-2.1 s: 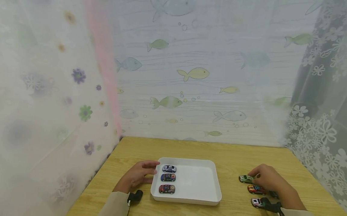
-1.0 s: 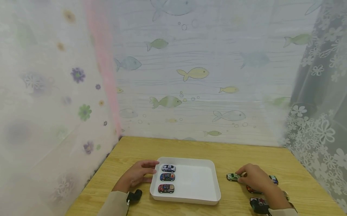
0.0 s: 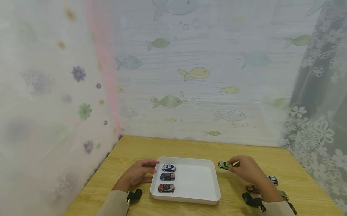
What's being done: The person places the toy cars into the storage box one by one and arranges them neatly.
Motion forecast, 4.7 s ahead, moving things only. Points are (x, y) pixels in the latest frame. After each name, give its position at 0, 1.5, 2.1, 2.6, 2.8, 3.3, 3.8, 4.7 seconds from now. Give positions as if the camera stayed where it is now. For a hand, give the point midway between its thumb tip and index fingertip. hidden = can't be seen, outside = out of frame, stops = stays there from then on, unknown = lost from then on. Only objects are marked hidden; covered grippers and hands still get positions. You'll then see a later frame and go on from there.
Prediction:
green toy car: (226, 166) (194, 162) (189, 168) stops
right hand: (225, 167) (194, 164) (190, 169) (190, 170) (190, 170) (190, 170) (191, 170) (214, 169)

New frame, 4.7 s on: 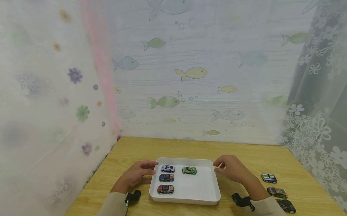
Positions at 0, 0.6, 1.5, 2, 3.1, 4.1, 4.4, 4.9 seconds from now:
red and orange toy car: (254, 188) (254, 188) (254, 188) (255, 188) (246, 187) (231, 176) (224, 172) (212, 169)
right hand: (212, 168) (230, 173) (252, 181) (254, 187) (245, 188) (229, 178) (222, 174) (211, 169)

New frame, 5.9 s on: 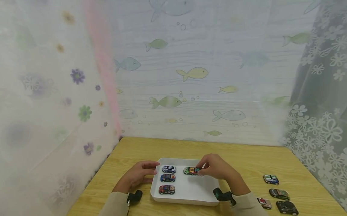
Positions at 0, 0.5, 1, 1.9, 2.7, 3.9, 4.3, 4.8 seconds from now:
red and orange toy car: (194, 171) (191, 177) stops
right hand: (195, 171) (191, 177) (191, 179) (191, 180) (191, 178) (233, 177) (251, 185) (260, 199)

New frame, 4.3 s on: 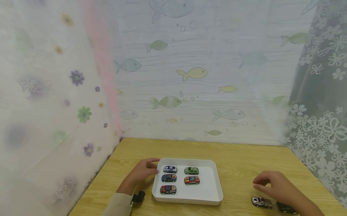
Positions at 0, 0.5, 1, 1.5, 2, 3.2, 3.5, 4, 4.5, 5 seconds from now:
white and red toy car: (262, 203) (262, 203) (260, 202) (257, 199) (250, 197) (224, 173) (214, 170) (205, 170) (197, 177) (193, 181)
right hand: (252, 185) (261, 199) (260, 202) (256, 199) (250, 197) (223, 175) (213, 171) (204, 171) (197, 178) (192, 182)

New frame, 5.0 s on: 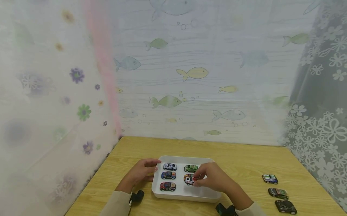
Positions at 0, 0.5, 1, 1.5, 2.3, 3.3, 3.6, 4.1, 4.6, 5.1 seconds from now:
white and red toy car: (192, 181) (191, 187) (191, 190) stops
right hand: (191, 181) (190, 187) (190, 189) (190, 190) (190, 188) (249, 170) (263, 171) (272, 175) (268, 176) (264, 177)

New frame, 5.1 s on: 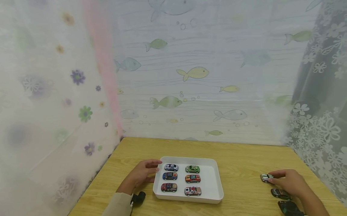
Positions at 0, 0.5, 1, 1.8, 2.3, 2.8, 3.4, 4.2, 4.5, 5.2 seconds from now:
white, green and blue toy car: (268, 178) (261, 177) (250, 175) (233, 165) (224, 161) (216, 159) (211, 162) (210, 169) stops
right hand: (265, 177) (258, 175) (249, 173) (231, 165) (222, 161) (215, 158) (210, 162) (209, 168) stops

